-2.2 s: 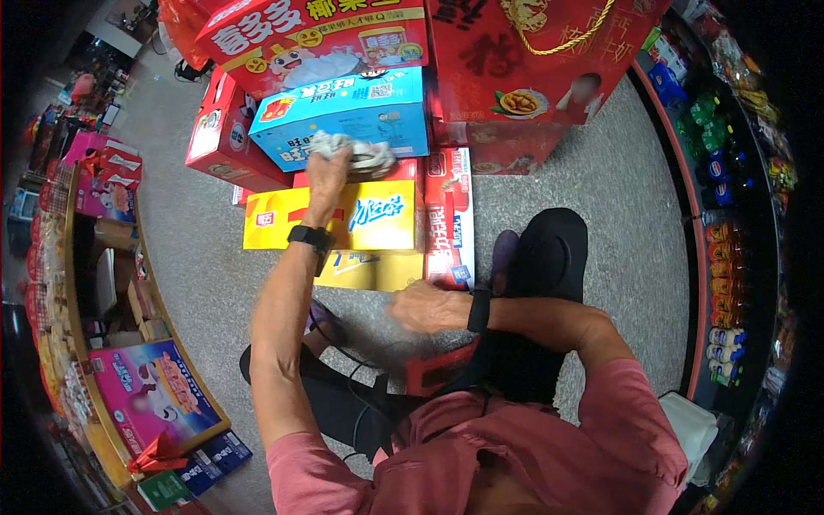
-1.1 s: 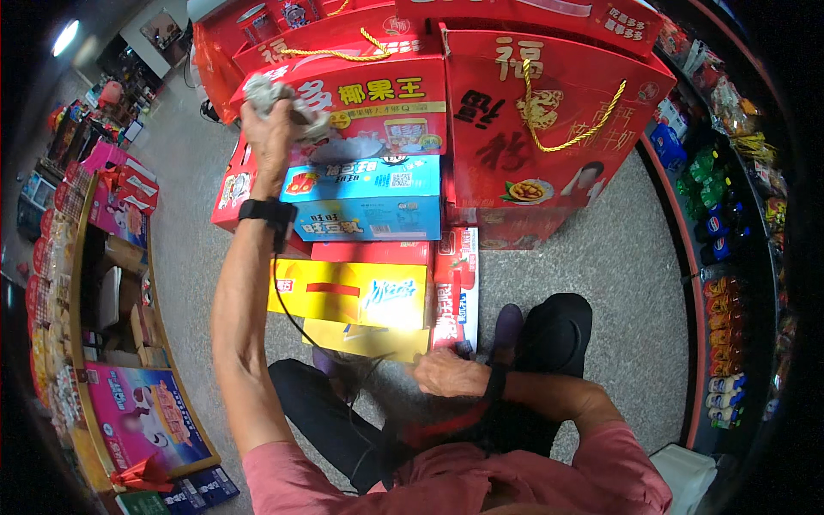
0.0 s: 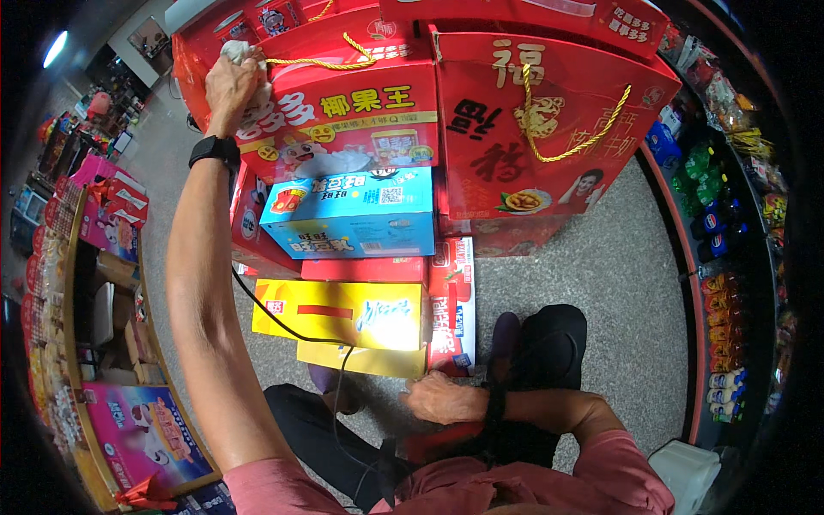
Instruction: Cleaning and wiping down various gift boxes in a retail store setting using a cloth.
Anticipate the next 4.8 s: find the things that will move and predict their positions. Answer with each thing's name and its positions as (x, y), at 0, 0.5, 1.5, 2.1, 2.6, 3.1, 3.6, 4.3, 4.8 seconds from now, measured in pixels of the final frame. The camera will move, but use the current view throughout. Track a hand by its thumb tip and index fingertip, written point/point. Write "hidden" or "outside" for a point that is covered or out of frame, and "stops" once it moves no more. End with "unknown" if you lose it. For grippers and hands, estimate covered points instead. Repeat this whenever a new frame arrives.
gray-white cleaning cloth: (245, 64) (374, 25) (376, 272) (421, 307) (409, 297) (438, 297) (361, 137) (353, 117) (446, 131)
left hand: (254, 53)/(239, 60) (381, 44)/(377, 30) (375, 255)/(368, 242) (404, 306)/(403, 286) (368, 288)/(370, 268) (346, 283)/(351, 274) (371, 273)/(372, 269) (376, 282)/(375, 278) (397, 273)/(396, 276)
right hand: (414, 400)/(415, 395) (425, 387)/(423, 377) (407, 342)/(403, 338) (430, 288)/(422, 270) (438, 279)/(436, 251) (447, 299)/(442, 263) (364, 142)/(359, 97) (381, 103)/(364, 106) (463, 130)/(450, 125)

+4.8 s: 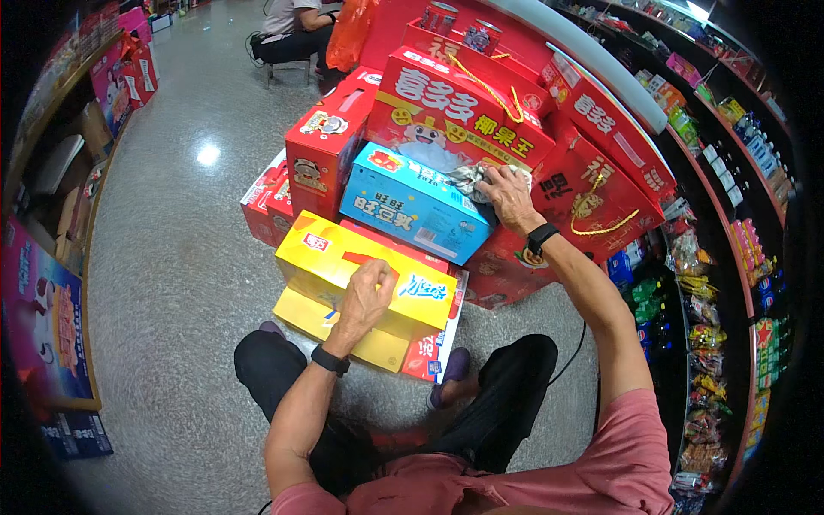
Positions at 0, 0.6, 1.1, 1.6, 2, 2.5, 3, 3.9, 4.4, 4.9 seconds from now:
gray-white cleaning cloth: (476, 182) (388, 125) (439, 171) (462, 183) (393, 158) (383, 163) (433, 242) (390, 203) (470, 251) (478, 246)
left hand: (391, 272)/(387, 274) (399, 282)/(398, 280) (390, 273)/(389, 275) (391, 276)/(389, 276) (399, 284)/(395, 283) (395, 276)/(392, 277) (395, 272)/(393, 273) (395, 274)/(390, 272) (377, 273)/(373, 275) (369, 274)/(366, 276)
right hand: (490, 188)/(482, 178) (387, 128)/(374, 112) (463, 183)/(454, 172) (485, 199)/(485, 196) (403, 168)/(409, 165) (399, 176)/(398, 159) (457, 249)/(456, 242) (396, 220)/(394, 217) (474, 267)/(473, 265) (498, 245)/(494, 222)

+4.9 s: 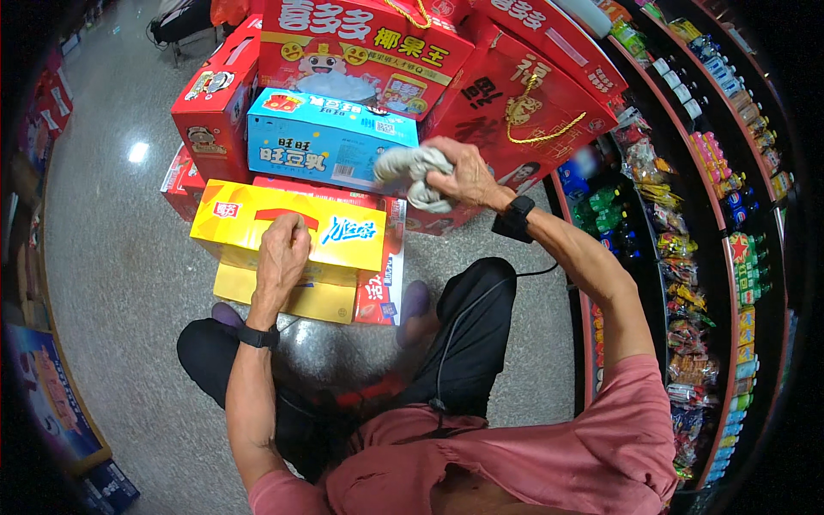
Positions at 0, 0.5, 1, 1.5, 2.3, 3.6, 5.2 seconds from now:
gray-white cleaning cloth: (416, 174) (283, 97) (329, 110) (418, 175) (458, 65) (402, 198) (429, 125)
left hand: (305, 226)/(302, 230) (318, 231)/(316, 234) (308, 229)/(307, 230) (292, 222)/(291, 226) (288, 223)/(287, 226) (289, 233)/(288, 234) (286, 223)/(286, 225)
right hand: (437, 169)/(429, 146) (296, 87)/(299, 58) (349, 111)/(342, 93) (426, 186)/(435, 167) (479, 83)/(474, 59) (420, 208)/(418, 206) (453, 143)/(449, 133)

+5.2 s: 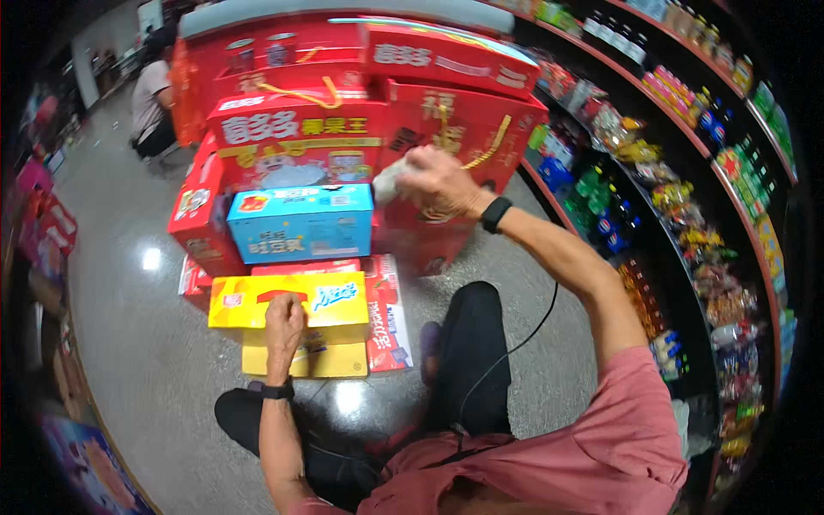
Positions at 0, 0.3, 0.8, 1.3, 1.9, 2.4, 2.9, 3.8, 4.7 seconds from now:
gray-white cleaning cloth: (393, 180) (403, 108) (415, 172) (452, 112) (443, 150) (437, 169) (460, 224) (456, 264) (517, 184)
left hand: (297, 301)/(298, 302) (311, 292)/(310, 294) (312, 289)/(312, 290) (314, 291)/(315, 292) (312, 292)/(311, 295) (312, 294)/(312, 296) (316, 296)/(316, 295) (318, 293)/(318, 291) (327, 268)/(328, 270)
right hand: (420, 188)/(412, 181) (431, 112)/(418, 98) (438, 170)/(427, 162) (478, 117)/(472, 105) (474, 153)/(466, 143) (465, 174)/(457, 167) (478, 232)/(474, 222) (474, 243)/(474, 237) (526, 177)/(537, 177)

